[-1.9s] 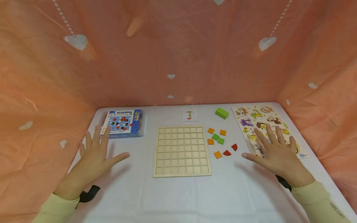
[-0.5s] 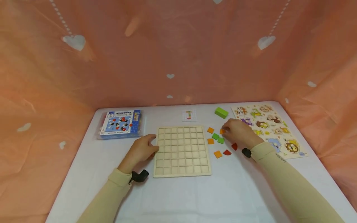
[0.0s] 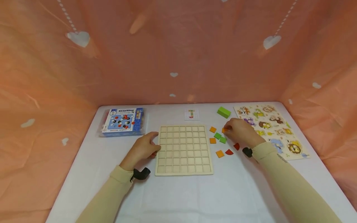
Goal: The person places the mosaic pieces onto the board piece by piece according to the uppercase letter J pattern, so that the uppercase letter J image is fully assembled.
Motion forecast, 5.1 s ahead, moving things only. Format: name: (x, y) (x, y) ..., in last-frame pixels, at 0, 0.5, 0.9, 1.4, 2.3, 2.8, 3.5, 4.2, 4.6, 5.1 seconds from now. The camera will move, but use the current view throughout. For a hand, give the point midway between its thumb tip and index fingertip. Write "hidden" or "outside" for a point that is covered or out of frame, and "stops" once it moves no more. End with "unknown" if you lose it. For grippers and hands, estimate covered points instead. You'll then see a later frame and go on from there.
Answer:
orange square tile: (224, 130) (207, 129) (184, 132) (176, 134) stops
right hand: (222, 131) (205, 130) (183, 133) (174, 135) (173, 135) (177, 135) (211, 133) (211, 141) (211, 142) (209, 140)

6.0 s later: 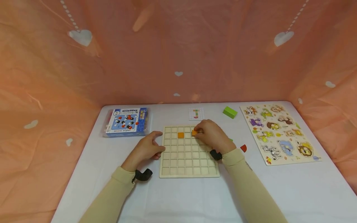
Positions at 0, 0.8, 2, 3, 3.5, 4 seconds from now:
right hand: (192, 134) (192, 135) (192, 136) (227, 141) stops

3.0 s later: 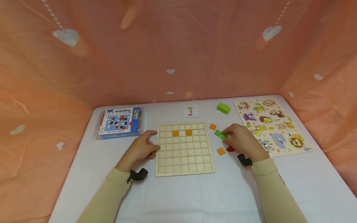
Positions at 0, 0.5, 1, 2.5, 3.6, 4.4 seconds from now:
green square tile: (223, 136) (223, 137) (223, 136) (183, 132) stops
right hand: (221, 137) (222, 138) (223, 138) (182, 133) (181, 133) (209, 127)

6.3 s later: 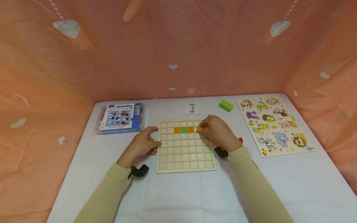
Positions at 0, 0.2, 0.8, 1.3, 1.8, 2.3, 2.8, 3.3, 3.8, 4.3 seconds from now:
orange square tile: (199, 129) (192, 133) (184, 136) stops
right hand: (197, 130) (190, 133) (182, 137) (182, 137) (182, 136) (182, 137) (198, 131) (219, 130) stops

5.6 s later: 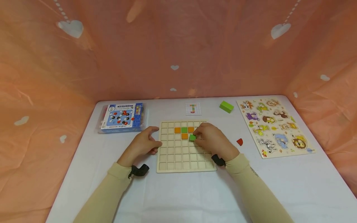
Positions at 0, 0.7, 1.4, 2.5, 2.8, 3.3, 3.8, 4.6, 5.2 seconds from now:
green square tile: (192, 138) (185, 143) stops
orange square tile: hidden hidden hidden hidden (222, 150) (222, 149) (212, 144) (186, 148) (185, 149)
right hand: (193, 139) (186, 143) (186, 143) (208, 142) (221, 147) (223, 150) (211, 145) (186, 150) (186, 151)

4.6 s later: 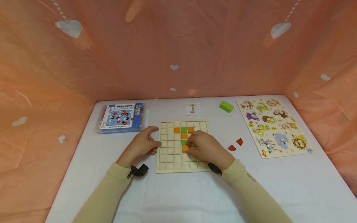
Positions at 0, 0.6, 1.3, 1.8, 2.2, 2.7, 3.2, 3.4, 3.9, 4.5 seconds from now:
right hand: (186, 150) (186, 151) (186, 151) (186, 151) (186, 151) (186, 150) (191, 144) (201, 142) (232, 142) (238, 146)

